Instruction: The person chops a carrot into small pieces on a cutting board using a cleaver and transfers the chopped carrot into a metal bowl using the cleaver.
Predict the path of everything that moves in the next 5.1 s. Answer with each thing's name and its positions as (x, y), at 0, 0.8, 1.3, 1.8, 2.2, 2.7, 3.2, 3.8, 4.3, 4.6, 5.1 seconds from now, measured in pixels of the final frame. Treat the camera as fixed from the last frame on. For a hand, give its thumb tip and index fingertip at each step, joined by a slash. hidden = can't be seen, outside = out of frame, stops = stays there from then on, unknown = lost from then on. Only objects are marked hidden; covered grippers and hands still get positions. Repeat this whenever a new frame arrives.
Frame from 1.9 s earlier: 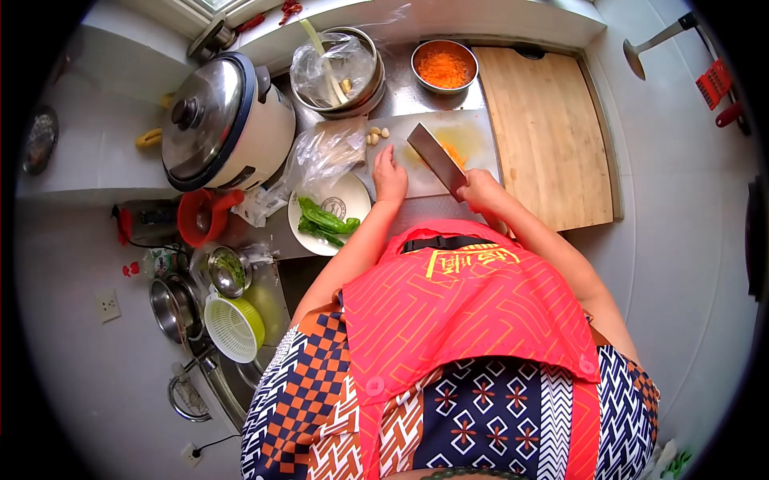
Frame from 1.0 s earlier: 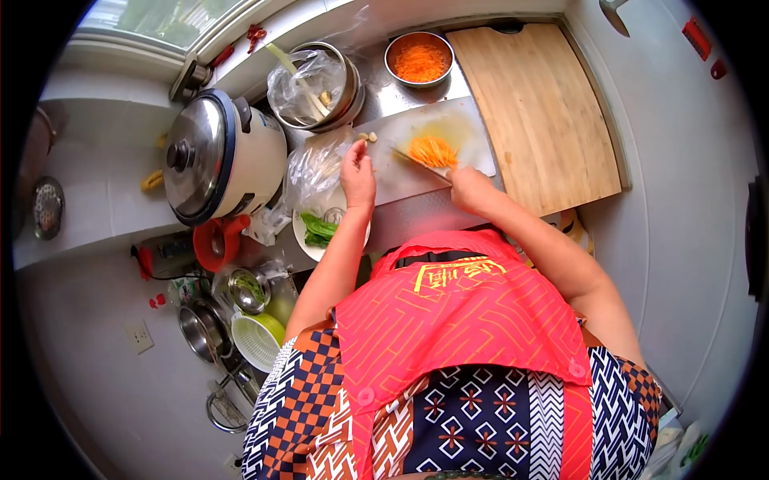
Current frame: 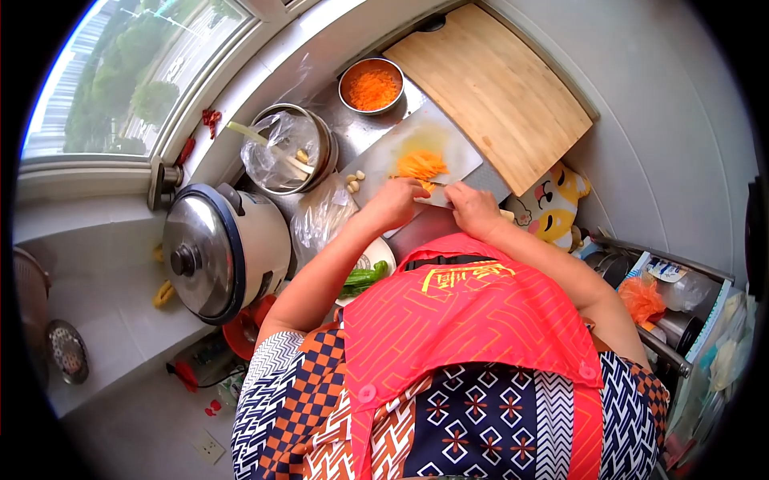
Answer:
steel cleaver: (436, 191) (445, 182) (446, 184) (438, 187) (441, 184) (446, 185) (456, 193) (475, 152) (457, 132) stops
bunch of carrot strips: (421, 166) (421, 166) (421, 166) (421, 166) (421, 166) (421, 166) (429, 167) (430, 171) (434, 151) stops
left hand: (409, 200)/(426, 196) (419, 189)/(429, 183) (427, 189)/(435, 188) (400, 186)/(416, 186) (408, 184)/(422, 180) (415, 186)/(437, 182) (440, 153)/(455, 149) (436, 185)/(437, 158) (449, 159)/(429, 145) (443, 169)/(428, 145) (443, 158)/(428, 138)
right hand: (455, 205)/(450, 199) (464, 197)/(460, 190) (461, 193)/(458, 190) (464, 193)/(460, 188) (467, 191)/(463, 188) (468, 192)/(464, 190) (502, 196)/(497, 191) (501, 184)/(503, 176) (479, 164)/(480, 156) stops

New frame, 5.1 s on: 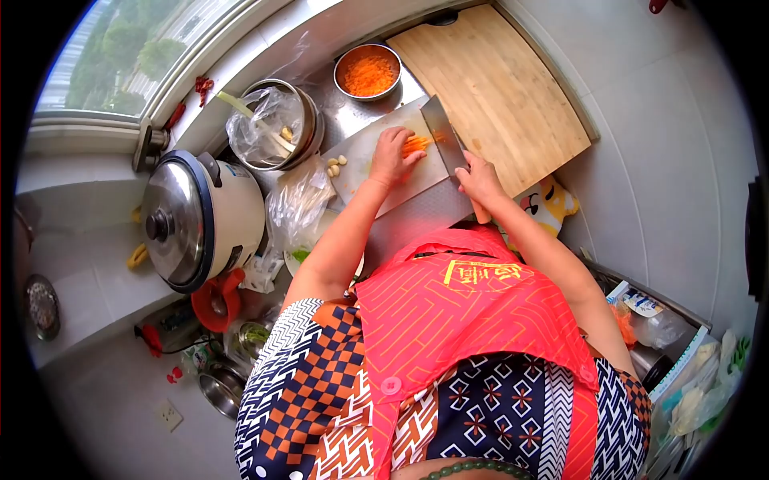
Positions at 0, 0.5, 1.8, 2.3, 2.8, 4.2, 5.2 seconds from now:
steel cleaver: (445, 137) (435, 137) (421, 137) (428, 138) stops
left hand: (422, 156)/(411, 133) (422, 152)/(416, 142) (421, 146)/(422, 139) stops

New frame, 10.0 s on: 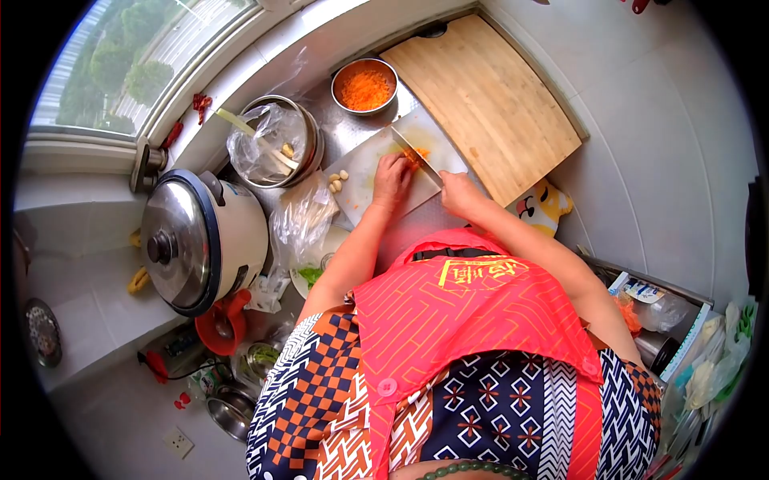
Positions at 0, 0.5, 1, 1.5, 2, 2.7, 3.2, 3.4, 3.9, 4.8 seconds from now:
left hand: (410, 169)/(409, 162) (411, 168)/(409, 162) (411, 170)/(409, 164) (410, 169)/(407, 163) (410, 168)/(407, 163) (418, 179)/(409, 157) (414, 179)/(406, 160) (412, 179)/(405, 161) (397, 168)/(394, 157) (408, 174)/(403, 163)

